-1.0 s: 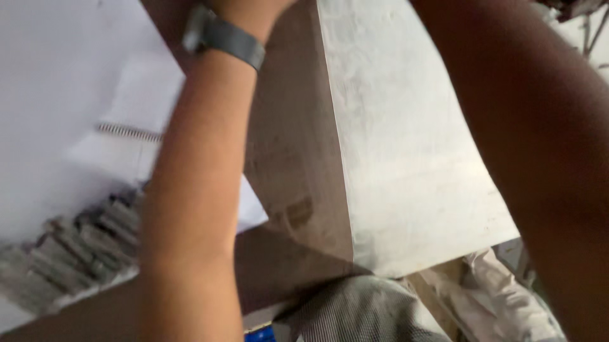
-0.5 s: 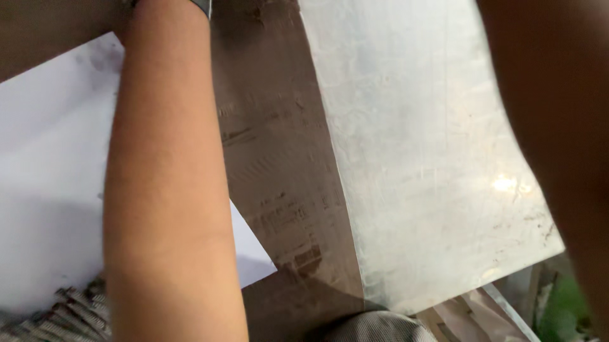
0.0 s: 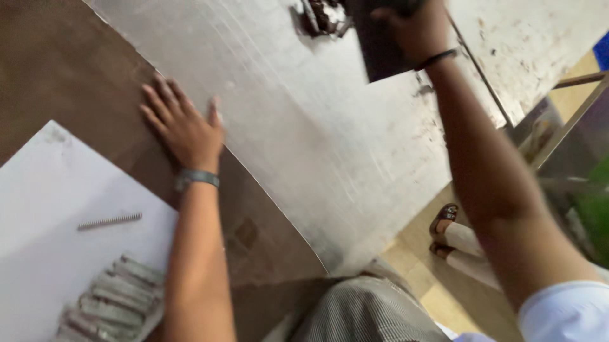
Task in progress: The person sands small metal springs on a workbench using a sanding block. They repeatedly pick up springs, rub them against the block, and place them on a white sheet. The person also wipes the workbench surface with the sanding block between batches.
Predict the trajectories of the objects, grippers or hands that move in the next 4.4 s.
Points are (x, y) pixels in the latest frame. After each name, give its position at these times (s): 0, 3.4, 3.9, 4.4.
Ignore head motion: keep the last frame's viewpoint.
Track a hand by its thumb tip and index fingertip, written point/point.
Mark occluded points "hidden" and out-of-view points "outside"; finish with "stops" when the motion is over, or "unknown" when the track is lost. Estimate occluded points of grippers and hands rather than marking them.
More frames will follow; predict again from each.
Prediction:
dark flat rectangular sanding block: hidden (392, 221) (380, 220) (366, 218)

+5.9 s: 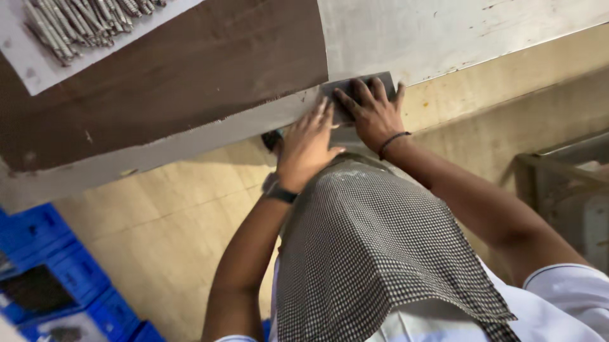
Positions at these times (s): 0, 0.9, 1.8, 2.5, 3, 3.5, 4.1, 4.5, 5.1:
dark flat rectangular sanding block: (360, 95) (325, 81) (354, 69) (320, 57) (362, 59) (350, 54) (319, 54) (318, 39) (341, 31)
small striped spring: hidden (305, 62) (304, 80) stops
small striped spring: hidden hidden hidden hidden hidden hidden (297, 28) (297, 14) hidden
left hand: (336, 144)/(323, 104) (297, 101)/(301, 78) (330, 103)/(329, 70) (297, 70)/(303, 49) (305, 34)/(299, 27) (332, 100)/(322, 50) (299, 76)/(301, 54) (277, 44)/(286, 19) (322, 76)/(315, 38)
right hand: (351, 115)/(338, 91) (320, 94)/(309, 76) (352, 80)/(343, 66) (323, 64)/(311, 47) (365, 65)/(354, 50) (345, 69)/(337, 54) (315, 64)/(308, 48) (318, 47)/(306, 31) (337, 44)/(330, 29)

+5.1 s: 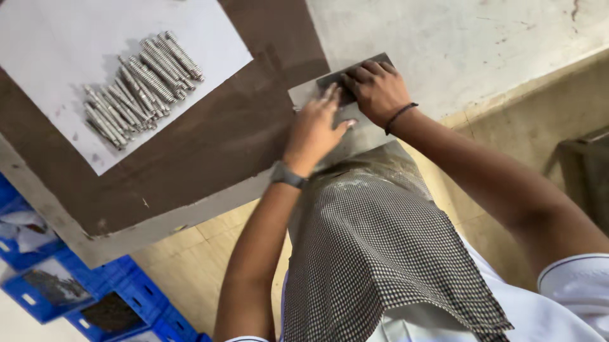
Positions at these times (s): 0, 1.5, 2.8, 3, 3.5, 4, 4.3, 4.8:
dark flat rectangular sanding block: (355, 77) (322, 64) (318, 50) (318, 42) (320, 41) (360, 43) (341, 29) (315, 39)
small striped spring: hidden (306, 51) (312, 82) stops
small striped spring: hidden hidden (300, 36) (302, 33) (299, 33) (314, 60) (312, 60) (308, 59)
left hand: (341, 121)/(330, 88) (287, 57)/(298, 47) (287, 72)/(291, 45) (281, 48)/(291, 29) (289, 55)/(288, 29) (299, 60)/(291, 44) (332, 70)/(319, 40) (295, 64)/(295, 43)
right hand: (352, 88)/(344, 75) (323, 75)/(311, 65) (322, 56)/(306, 42) (321, 50)/(306, 38) (320, 48)/(312, 43) (368, 38)/(357, 35) (340, 37)/(331, 28) (310, 47)/(301, 36)

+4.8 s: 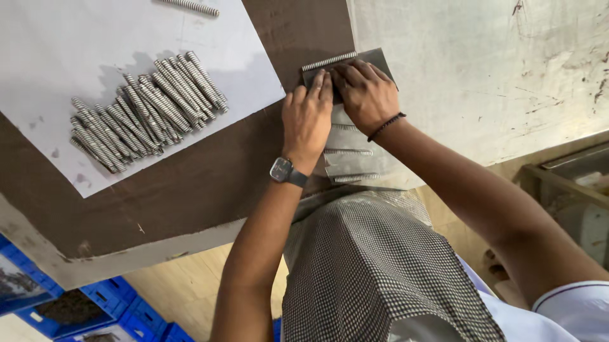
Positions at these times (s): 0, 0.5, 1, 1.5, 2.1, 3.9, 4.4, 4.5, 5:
dark flat rectangular sanding block: (347, 75) (351, 62) (370, 53) (339, 43) (378, 46) (420, 28) (473, 62) (471, 66) (552, 93)
small striped spring: (329, 61) (331, 47) (334, 64) (337, 81) stops
small striped spring: hidden hidden hidden (321, 26) (329, 32) (329, 48) stops
small striped spring: hidden hidden hidden hidden hidden (314, 5) outside outside outside
left hand: (322, 96)/(324, 74) (304, 57)/(318, 39) (341, 87)/(342, 56) (313, 67)/(317, 42) (321, 36)/(321, 19) outside unknown
right hand: (342, 83)/(333, 69) (343, 65)/(334, 55) (365, 61)/(357, 51) (334, 55)/(326, 39) (387, 48)/(378, 38) (416, 40)/(420, 33) (464, 70)/(468, 68) (464, 76)/(468, 75) (541, 98)/(545, 93)

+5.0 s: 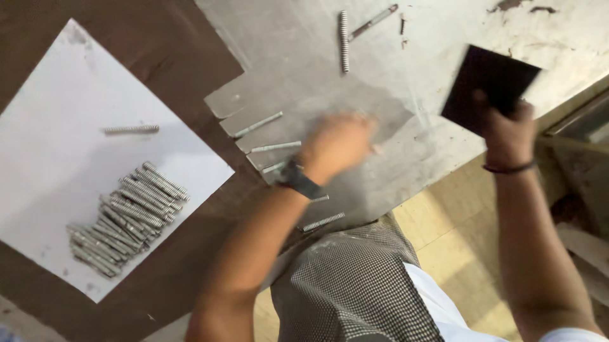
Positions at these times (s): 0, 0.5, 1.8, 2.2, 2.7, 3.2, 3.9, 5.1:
dark flat rectangular sanding block: (489, 89) (401, 82) (301, 67) (325, 72) (368, 91) (310, 74) (253, 75) (316, 128)
small striped spring: (344, 41) (339, 35) (282, 137) (296, 138) (280, 127) (239, 144) (181, 169) (181, 169)
small striped spring: hidden hidden hidden hidden hidden hidden (230, 69) (281, 136)
left hand: (378, 148)/(371, 124) (352, 58)/(326, 28) (249, 176)/(239, 162) (295, 144)/(289, 130) (283, 131)/(277, 122) (212, 148)/(191, 141) (243, 108)/(235, 86) (282, 120)/(290, 115)
right hand: (479, 96)/(483, 90) (403, 73)/(399, 78) (319, 60)/(305, 65) (345, 67)/(325, 69) (397, 97)/(367, 90) (325, 69)/(311, 73) (253, 88)/(240, 78) (317, 130)/(322, 119)

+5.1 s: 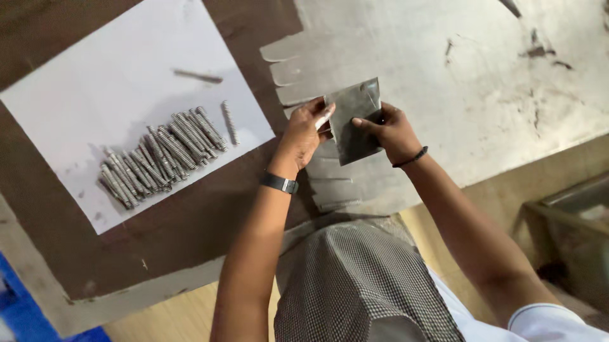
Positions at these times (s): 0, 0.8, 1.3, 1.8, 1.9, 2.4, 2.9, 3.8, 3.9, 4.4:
dark flat rectangular sanding block: (354, 121) (382, 136) (483, 127) (441, 138) (440, 137) (487, 146) (484, 132) (377, 94) (376, 96) (392, 99)
small striped spring: (340, 204) (340, 204) (340, 204) (340, 204) (340, 204) (340, 204) (340, 204) (348, 206) (348, 207) (325, 150)
small striped spring: (324, 118) (341, 128) (370, 109) (401, 122) (401, 122) (401, 124) (366, 113) (311, 113) stops
left hand: (331, 102)/(336, 102) (357, 126)/(343, 114) (420, 145)/(397, 111) (396, 166)/(390, 146) (388, 153)/(385, 136) (397, 134)/(397, 134) (376, 118)/(374, 107) (341, 221)/(338, 205) (342, 218)/(338, 204) (319, 152)/(311, 140)
right hand: (356, 122)/(359, 115) (384, 138)/(386, 135) (481, 126)/(484, 123) (453, 138)/(455, 133) (452, 138)/(453, 132) (494, 148)/(497, 142) (487, 135)/(494, 125) (408, 97)/(389, 90) (409, 101)/(388, 93) (420, 104)/(398, 95)

